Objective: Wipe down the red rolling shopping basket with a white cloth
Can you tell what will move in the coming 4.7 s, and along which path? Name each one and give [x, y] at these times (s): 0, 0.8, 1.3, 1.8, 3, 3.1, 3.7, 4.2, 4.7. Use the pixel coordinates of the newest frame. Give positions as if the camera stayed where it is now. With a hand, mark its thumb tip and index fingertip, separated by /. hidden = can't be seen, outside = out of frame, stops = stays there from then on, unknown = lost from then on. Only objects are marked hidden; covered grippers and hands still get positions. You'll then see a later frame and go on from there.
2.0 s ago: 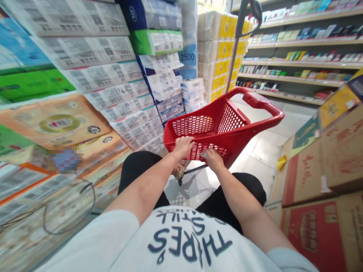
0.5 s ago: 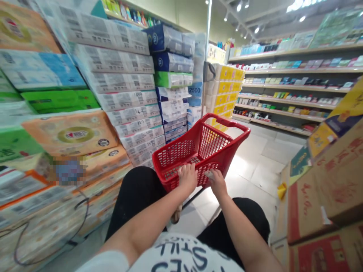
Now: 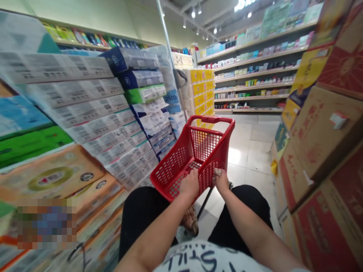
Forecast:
red rolling shopping basket: [193, 160] [198, 156] [195, 156] [195, 156] stops
white cloth: [216, 173] [210, 173] [203, 175] [201, 174] [203, 167] [202, 167] [207, 169] [207, 169] [210, 168]
left hand: [194, 178]/[196, 172] [197, 175]/[200, 163] stops
right hand: [215, 174]/[216, 166] [209, 178]/[209, 167] [206, 178]/[204, 172] [204, 178]/[201, 171] [204, 174]/[200, 167] [202, 175]/[198, 169] [203, 171]/[201, 165] stops

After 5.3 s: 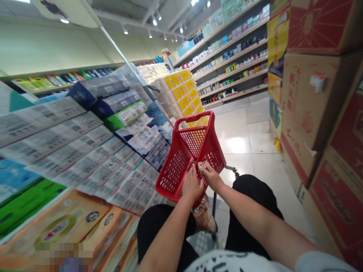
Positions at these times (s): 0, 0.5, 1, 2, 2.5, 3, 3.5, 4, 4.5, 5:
red rolling shopping basket: [192, 159] [189, 163] [192, 162] [194, 157] [197, 151] [195, 147] [193, 148] [192, 146] stops
white cloth: [201, 167] [211, 171] [212, 171] [216, 163] [217, 165] [212, 160] [207, 160] [202, 157] [204, 163] [205, 158]
left hand: [201, 179]/[194, 164] [190, 189]/[186, 173] [197, 173]/[194, 169] [193, 168]/[194, 169] [192, 161]/[193, 158] [192, 157]/[194, 156] [190, 156]/[192, 154] [191, 157]/[190, 150] [192, 156]/[190, 152] [192, 157]/[191, 154]
right hand: [205, 172]/[200, 165] [211, 171]/[206, 165] [213, 175]/[208, 171] [216, 167]/[214, 160] [220, 170]/[214, 165] [216, 165]/[210, 163] [209, 160]/[204, 159] [206, 159]/[201, 158] [208, 162]/[202, 161] [208, 158]/[202, 156]

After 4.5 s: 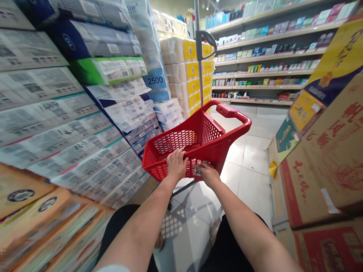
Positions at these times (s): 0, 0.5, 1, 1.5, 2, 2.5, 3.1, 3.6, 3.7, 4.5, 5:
white cloth: [197, 170] [201, 165] [205, 159] [196, 173] [198, 169] [205, 161] [199, 160] [200, 161] [201, 160] [200, 163] [196, 166]
right hand: [203, 170]/[196, 167] [205, 168]/[198, 162] [213, 162]/[207, 154] [199, 175]/[196, 172] [200, 169]/[197, 167] [206, 164]/[201, 157] [202, 165]/[197, 161] [205, 165]/[198, 159] [204, 164]/[198, 158] [201, 170]/[196, 165] [200, 170]/[195, 165]

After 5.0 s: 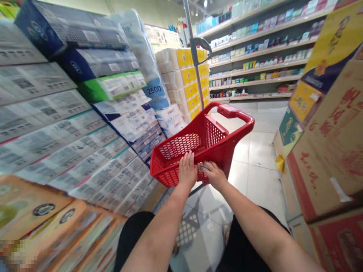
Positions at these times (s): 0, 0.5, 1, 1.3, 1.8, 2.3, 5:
white cloth: [201, 167] [206, 160] [210, 157] [210, 160] [206, 169] [202, 167] [208, 166]
right hand: [206, 170]/[201, 166] [211, 164]/[206, 159] [215, 161]/[210, 155] [216, 162]/[210, 158] [207, 173]/[202, 169] [205, 175]/[198, 171] [214, 168]/[206, 163]

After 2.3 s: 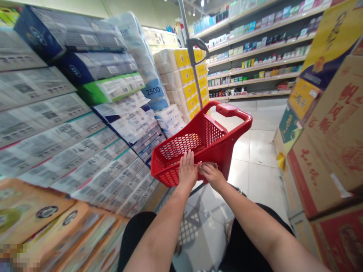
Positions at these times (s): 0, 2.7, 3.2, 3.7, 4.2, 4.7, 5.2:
white cloth: [201, 166] [207, 165] [208, 162] [211, 160] [210, 156] [212, 156] [207, 162]
right hand: [204, 174]/[198, 171] [214, 167]/[205, 162] [214, 165]/[207, 160] [216, 162]/[210, 157] [214, 160]/[208, 155] [216, 160]/[211, 152] [214, 164]/[207, 159]

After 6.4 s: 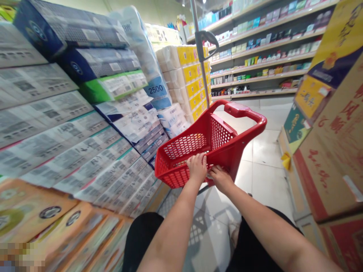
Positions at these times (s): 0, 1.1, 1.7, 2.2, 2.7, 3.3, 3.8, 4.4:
red rolling shopping basket: [205, 147] [205, 147] [207, 148] [211, 148] [214, 145] [214, 141] [213, 141] [224, 135]
white cloth: [210, 173] [213, 168] [221, 160] [235, 156] [224, 161] [228, 159] [227, 161] [217, 165]
left hand: [204, 156]/[205, 154] [205, 157]/[206, 155] [206, 157]/[207, 155] [210, 159]/[211, 158] [200, 149]/[204, 152] [219, 142]/[220, 138] [212, 144]/[216, 144] [209, 141]/[214, 142]
right hand: [211, 176]/[208, 175] [216, 170]/[211, 168] [226, 162]/[219, 158] [236, 156]/[232, 154] [224, 164]/[218, 160] [229, 160]/[225, 158] [227, 163]/[223, 159] [217, 169]/[212, 166]

